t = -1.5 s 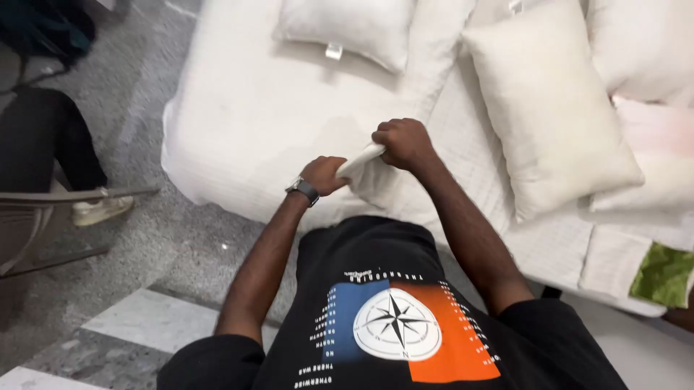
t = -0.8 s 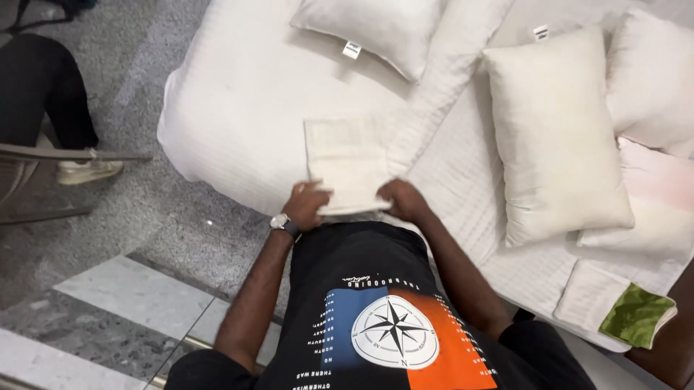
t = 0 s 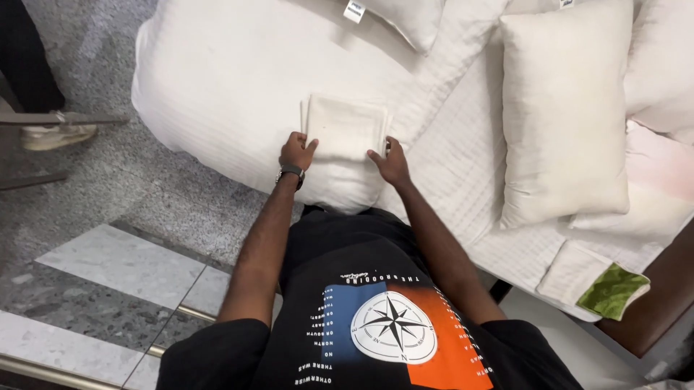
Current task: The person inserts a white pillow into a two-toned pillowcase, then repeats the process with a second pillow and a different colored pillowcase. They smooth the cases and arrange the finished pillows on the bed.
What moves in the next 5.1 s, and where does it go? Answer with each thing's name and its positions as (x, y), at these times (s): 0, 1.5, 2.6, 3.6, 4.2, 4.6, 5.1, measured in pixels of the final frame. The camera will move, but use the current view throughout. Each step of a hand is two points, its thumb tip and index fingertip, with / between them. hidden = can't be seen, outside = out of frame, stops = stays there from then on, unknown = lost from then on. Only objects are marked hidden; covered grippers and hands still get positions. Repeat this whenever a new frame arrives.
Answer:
folded white pillowcase: (346, 128) (335, 126) (335, 126) (366, 227) (481, 321) (538, 306) (597, 289)
left hand: (319, 141)/(305, 138) (314, 146)/(299, 128) (341, 166)/(318, 117) (357, 233)/(365, 221) (453, 299)/(456, 280) (519, 283)/(523, 264) (580, 269)/(572, 249)
right hand: (368, 151)/(389, 137) (354, 148)/(357, 122) (374, 145)/(362, 124) (376, 234)/(386, 223) (490, 331)/(486, 322) (532, 316)/(539, 313) (582, 315)/(584, 324)

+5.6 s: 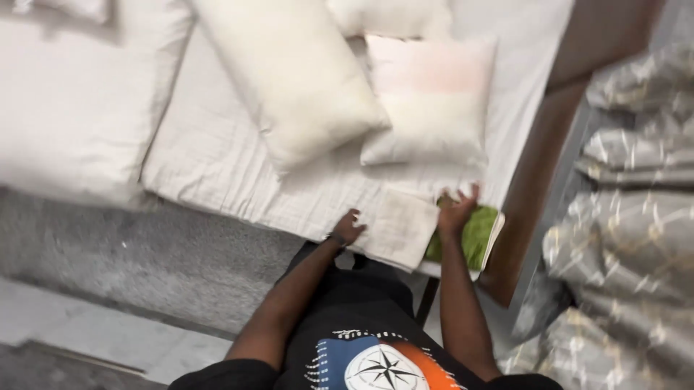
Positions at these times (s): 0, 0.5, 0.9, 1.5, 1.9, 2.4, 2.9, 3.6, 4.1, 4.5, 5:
large cream pillow: (287, 70) (333, 41) (265, 11) (80, 80) (91, 76) (68, 98) (15, 71) outside outside (12, 83) outside
left hand: (367, 226)/(359, 210) (278, 245)/(255, 243) (217, 297)/(207, 303) (93, 186)/(32, 161) (37, 155)/(33, 150) (3, 154)/(14, 168) outside (6, 132)/outside outside outside outside
right hand: (444, 188)/(481, 181) (398, 102)/(424, 93) (289, 65)/(301, 53) (16, 189)/(19, 187) outside (69, 160)/(77, 120) (29, 155)/(42, 126) outside (6, 22)/outside (54, 20)/(94, 22) (20, 66)/(44, 71)

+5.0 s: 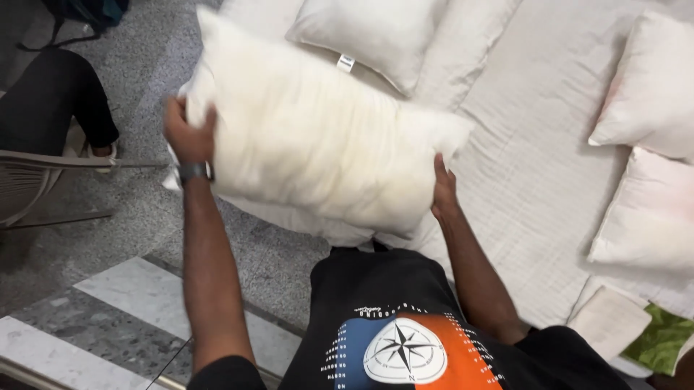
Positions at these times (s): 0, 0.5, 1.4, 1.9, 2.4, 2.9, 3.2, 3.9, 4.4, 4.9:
large cream pillow: (320, 135) (313, 119) (354, 145) stops
small white pillow with pink patch: (648, 211) (648, 211) (648, 211) (659, 236) outside (529, 226) (536, 236) (503, 214) (500, 203) (520, 134)
left hand: (222, 108)/(188, 95) (348, 167)/(312, 123) (386, 218)/(367, 188) (450, 275)/(446, 258) (432, 251)/(447, 229) (504, 226)/(499, 228) (485, 225)/(483, 223) (445, 229)/(423, 217) (452, 239)/(418, 221) (451, 151)/(435, 136)
right hand: (433, 159)/(422, 158) (357, 206)/(393, 163) (520, 272)/(524, 273) (624, 253)/(593, 248) (644, 241)/(661, 234) (526, 286)/(523, 269) (517, 282)/(526, 275) (494, 270)/(513, 241) (524, 236)/(546, 228) (537, 156)/(559, 138)

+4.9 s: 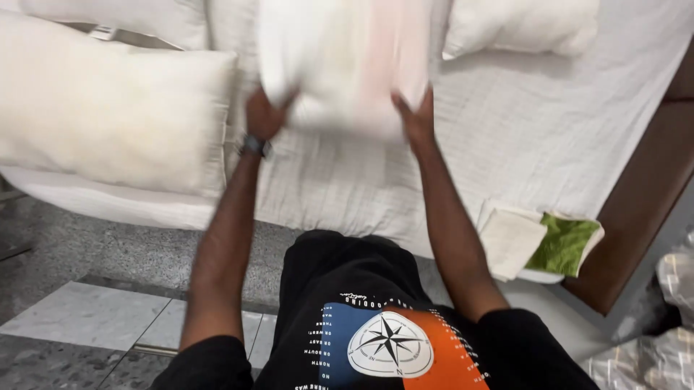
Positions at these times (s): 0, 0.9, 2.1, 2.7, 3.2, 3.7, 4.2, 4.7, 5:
small white pillow with pink patch: (347, 60) (227, 295) stops
green and purple pillowcase with cream lining: (566, 244) (566, 244) (665, 346) outside outside outside (263, 301) (317, 247) (300, 260)
left hand: (297, 92)/(281, 76) (343, 229)/(347, 191) (475, 330)/(469, 319) (344, 371)/(364, 350) outside/(316, 351) (294, 302)/(314, 284) (239, 254)/(252, 238) (276, 217)/(278, 219) (275, 221)/(279, 224)
right hand: (392, 94)/(417, 76) (458, 269)/(460, 270) (610, 315)/(605, 315) (439, 368)/(436, 365) (340, 389)/(328, 361) (308, 339)/(294, 314) (346, 246)/(345, 231) (368, 248)/(386, 243) (328, 249)/(336, 238)

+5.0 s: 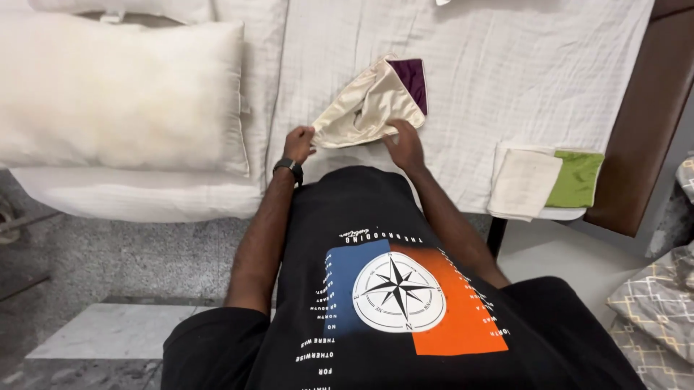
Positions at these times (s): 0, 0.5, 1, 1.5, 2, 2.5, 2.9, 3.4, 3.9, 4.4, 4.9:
green and purple pillowcase with cream lining: (374, 105) (338, 116) (326, 109) (342, 77) (311, 133) (306, 107) (341, 115) (338, 105) (301, 106) (343, 117) (374, 42)
left hand: (312, 126)/(316, 132) (305, 91)/(325, 88) (287, 93)/(320, 88) (278, 97)/(312, 89) (309, 96)/(335, 110) (225, 103)/(231, 96) (304, 163)/(292, 154) (293, 90)/(277, 72) (342, 102)/(327, 81) (278, 122)/(258, 104) (292, 104)/(272, 86)
right hand: (381, 135)/(388, 122) (341, 159)/(334, 147) (321, 141)/(330, 113) (337, 88)/(355, 72) (313, 157)/(307, 131) (351, 122)/(336, 103) (384, 100)/(375, 94) (401, 122)/(385, 124) (350, 126)/(346, 121) (379, 129)/(398, 85) (406, 94)/(428, 73)

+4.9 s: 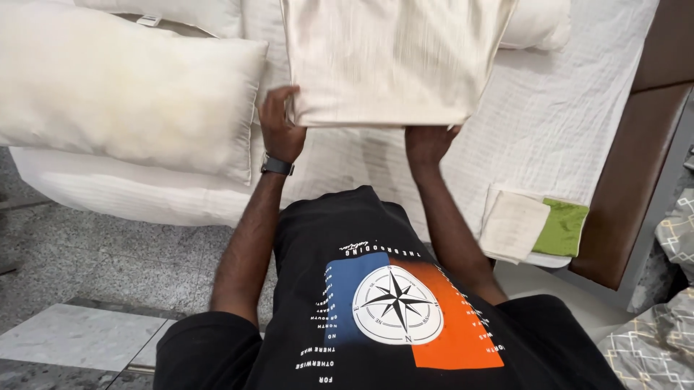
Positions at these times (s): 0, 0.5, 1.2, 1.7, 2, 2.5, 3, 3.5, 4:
small white pillow with pink patch: hidden hidden hidden hidden hidden hidden (355, 25) (375, 74) (394, 117)
green and purple pillowcase with cream lining: (388, 65) (350, 145) (344, 155) (360, 146) (354, 141) (345, 160) stops
left hand: (310, 106)/(296, 88) (303, 184)/(291, 161) (308, 182)/(294, 157) (319, 132)/(311, 101) (327, 145)/(330, 109) (305, 17)/outside (341, 108)/(324, 124) (364, 151)/(348, 169) (400, 174)/(397, 165)
right hand: (415, 112)/(437, 95) (378, 204)/(382, 177) (390, 152)/(401, 150) (422, 128)/(426, 128) (373, 147)/(389, 114) (352, 170)/(386, 128) (348, 164)/(386, 122) (423, 118)/(390, 123) (408, 150)/(409, 147)

